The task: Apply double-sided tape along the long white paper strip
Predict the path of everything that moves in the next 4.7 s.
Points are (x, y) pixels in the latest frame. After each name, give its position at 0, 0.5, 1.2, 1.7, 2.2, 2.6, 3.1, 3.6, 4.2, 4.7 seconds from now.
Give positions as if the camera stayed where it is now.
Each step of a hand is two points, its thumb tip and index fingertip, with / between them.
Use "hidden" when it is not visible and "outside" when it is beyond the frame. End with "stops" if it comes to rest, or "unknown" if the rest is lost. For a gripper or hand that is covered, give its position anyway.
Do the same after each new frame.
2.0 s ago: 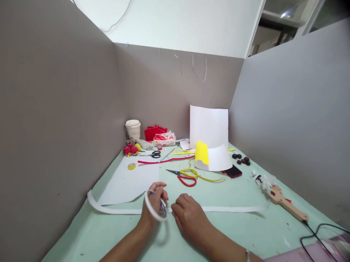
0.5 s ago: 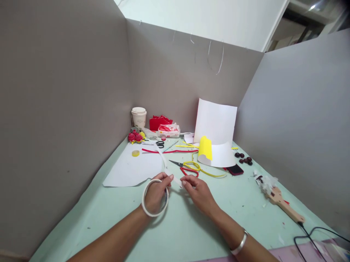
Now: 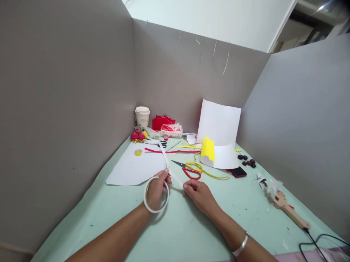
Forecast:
white double-sided tape roll: (156, 194) (157, 196) (163, 204) (164, 204) (163, 205) (163, 203) (164, 204) (166, 208) (164, 206) (167, 209)
long white and yellow paper strip: (176, 180) (177, 181) (182, 183) (182, 186) (181, 187) (181, 188) (182, 183) (181, 186) (183, 182) (182, 185)
left hand: (170, 170)/(169, 182) (172, 171)/(169, 183) (183, 181)/(178, 187) (180, 182)/(179, 186) (180, 182)/(179, 189) (178, 185)/(178, 190) (179, 183)/(179, 188) (180, 185)/(180, 190) stops
right hand: (186, 186)/(184, 193) (186, 186)/(184, 192) (185, 185)/(182, 188) (187, 184)/(184, 187) (186, 189)/(181, 188) (186, 189)/(182, 189) (187, 187)/(184, 187) (187, 191)/(182, 191) (189, 187)/(184, 185) (188, 191)/(181, 187)

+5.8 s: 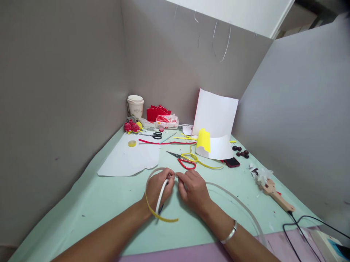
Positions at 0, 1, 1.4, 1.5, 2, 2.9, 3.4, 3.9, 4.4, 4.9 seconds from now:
white double-sided tape roll: (162, 198) (155, 192) (150, 185) (146, 181) (143, 178) (140, 177) (137, 158) (135, 142) (136, 199) (142, 202)
long white and yellow paper strip: (176, 175) (177, 172) (175, 170) (174, 169) (172, 171) (172, 176) (166, 155) (164, 141) (166, 146) (164, 146)
left hand: (173, 176)/(174, 178) (176, 171)/(174, 177) (165, 163)/(161, 172) (160, 159)/(156, 169) (154, 156)/(151, 165) (155, 156)/(155, 160) unknown
right hand: (182, 181)/(175, 177) (182, 172)/(178, 171) (183, 176)/(182, 183) (185, 179)/(184, 187) (196, 191)/(196, 199) (196, 201)/(195, 205) (178, 183)/(177, 183) (165, 160)/(165, 161) (167, 161)/(165, 160) (150, 185)/(143, 181)

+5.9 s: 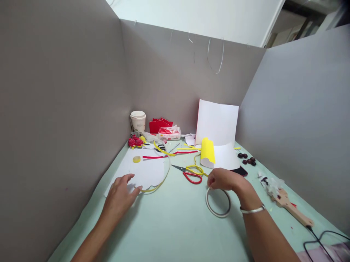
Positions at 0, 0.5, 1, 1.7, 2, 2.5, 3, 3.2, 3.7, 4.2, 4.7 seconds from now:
long white and yellow paper strip: (170, 162) (174, 162) (173, 160) (173, 152) (173, 153) (173, 157) (170, 155) (163, 158) (145, 147) (149, 166) (116, 182)
shorter white and yellow paper strip: (201, 170) (201, 167) (202, 149) (174, 189) (176, 195) (177, 192) (178, 188) (177, 190) (183, 182) (186, 194) (240, 225)
left hand: (138, 184)/(134, 176) (145, 188)/(143, 187) (147, 183)/(143, 172) (166, 211)/(170, 209) (169, 211)/(171, 216) (174, 212)/(177, 215) (169, 196)/(170, 196) (149, 167)/(146, 167) (127, 141)/(122, 133) (185, 217)/(191, 217) (177, 224)/(182, 211)
right hand: (214, 187)/(209, 186) (209, 173)/(205, 174) (209, 155)/(208, 158) (194, 174)/(186, 174) (198, 189)/(190, 184) (186, 212)/(186, 206) (175, 199)/(177, 195) (182, 199)/(178, 194) (189, 191)/(183, 180) (203, 202)/(189, 187) (212, 221)/(195, 210)

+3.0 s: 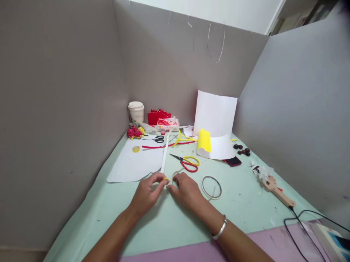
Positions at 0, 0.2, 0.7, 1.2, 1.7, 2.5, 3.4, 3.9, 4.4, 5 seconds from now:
long white and yellow paper strip: (167, 144) (160, 146) (141, 134) (147, 154) (116, 168) (126, 176) stops
shorter white and yellow paper strip: (175, 175) (174, 177) (181, 165) (186, 171) (228, 189) (221, 183) (223, 187) (220, 184) stops
left hand: (166, 181)/(167, 181) (146, 155)/(144, 155) (125, 128)/(119, 120) (180, 199)/(186, 199) (173, 205)/(178, 195) (175, 210)/(176, 199) (175, 214)/(176, 197) stops
right hand: (171, 185)/(174, 182) (178, 185)/(174, 180) (185, 178)/(179, 168) (197, 187)/(185, 174) (204, 202)/(190, 194) (190, 206)/(182, 196) (194, 203)/(182, 197) (193, 202)/(183, 197) (191, 202)/(183, 197) (189, 202)/(182, 198)

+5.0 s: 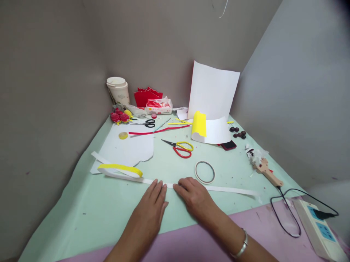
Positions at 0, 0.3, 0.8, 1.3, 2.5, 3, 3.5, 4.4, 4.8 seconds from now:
right hand: (181, 190)/(173, 186) (181, 191)/(172, 185) (181, 191)/(172, 185) (180, 191)/(172, 185) (179, 191)/(170, 185) (180, 192)/(170, 185) (180, 192)/(170, 185) (182, 184)/(176, 181) (200, 156)/(198, 158)

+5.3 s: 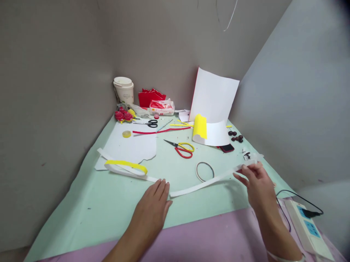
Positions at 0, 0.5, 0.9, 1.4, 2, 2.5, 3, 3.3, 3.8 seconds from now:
shorter white and yellow paper strip: (213, 180) (212, 186) stops
right hand: (244, 165)/(248, 166) (183, 200)/(174, 191) (182, 198)/(174, 186) (180, 197)/(173, 186) (178, 197)/(172, 186) (178, 197)/(172, 186) (179, 197)/(172, 186) (179, 197)/(172, 187) (180, 194)/(174, 184)

